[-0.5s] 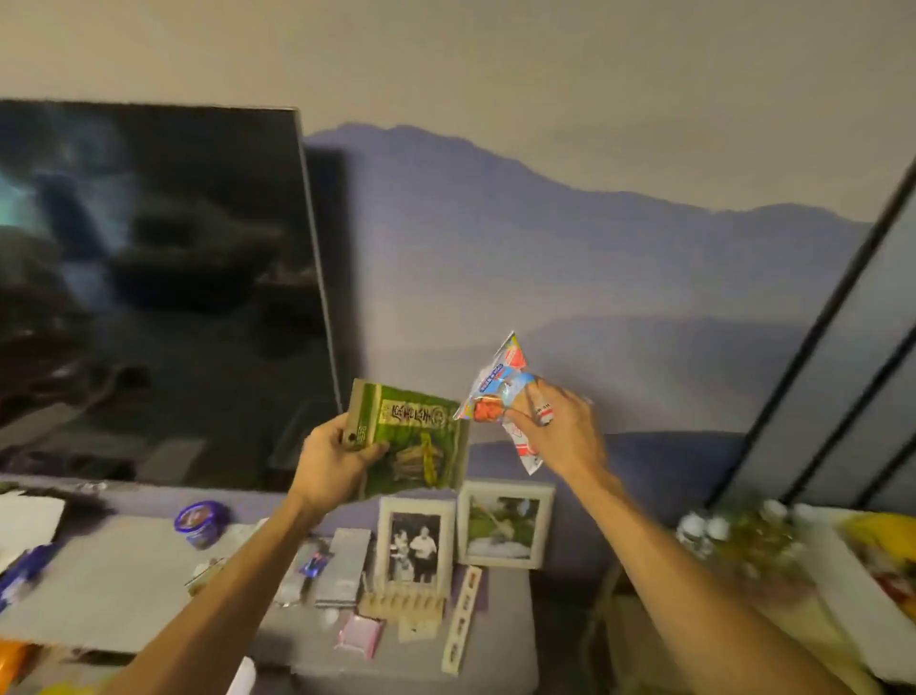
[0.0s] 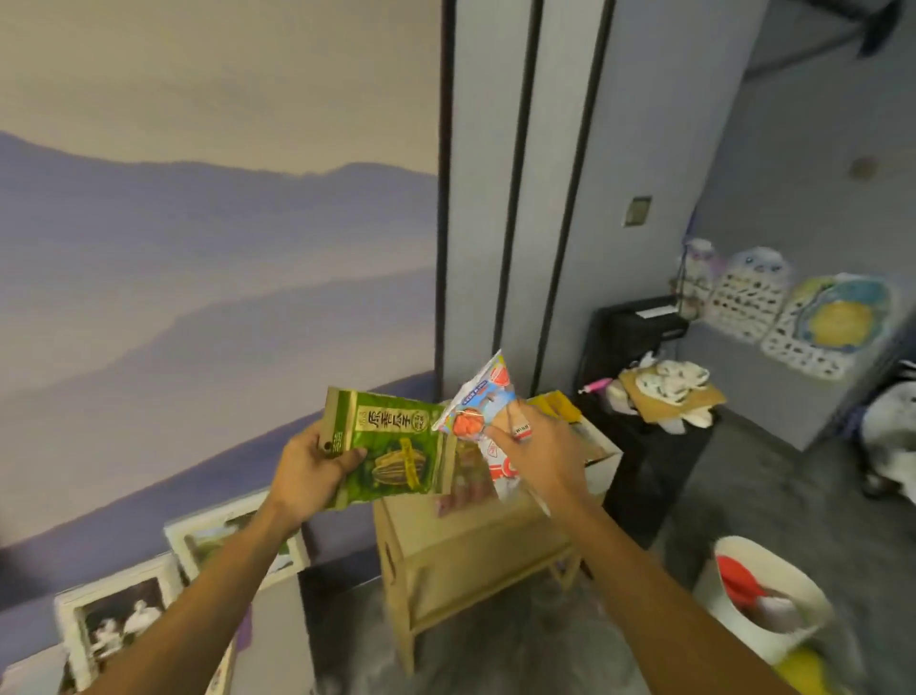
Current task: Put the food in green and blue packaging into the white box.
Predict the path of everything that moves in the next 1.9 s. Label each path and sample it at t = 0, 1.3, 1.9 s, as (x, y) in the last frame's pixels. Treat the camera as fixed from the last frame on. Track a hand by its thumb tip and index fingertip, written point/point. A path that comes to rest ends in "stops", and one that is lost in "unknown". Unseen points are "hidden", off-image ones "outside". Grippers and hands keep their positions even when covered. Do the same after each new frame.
green snack packet: (389, 449) (548, 410) (540, 428)
blue, red and white snack packet: (488, 416) (581, 423) (584, 429)
left hand: (359, 454)/(356, 434) (562, 432)/(547, 416) (568, 467)/(544, 437)
right hand: (487, 422)/(511, 407) (575, 404)/(587, 421) (577, 412)/(581, 416)

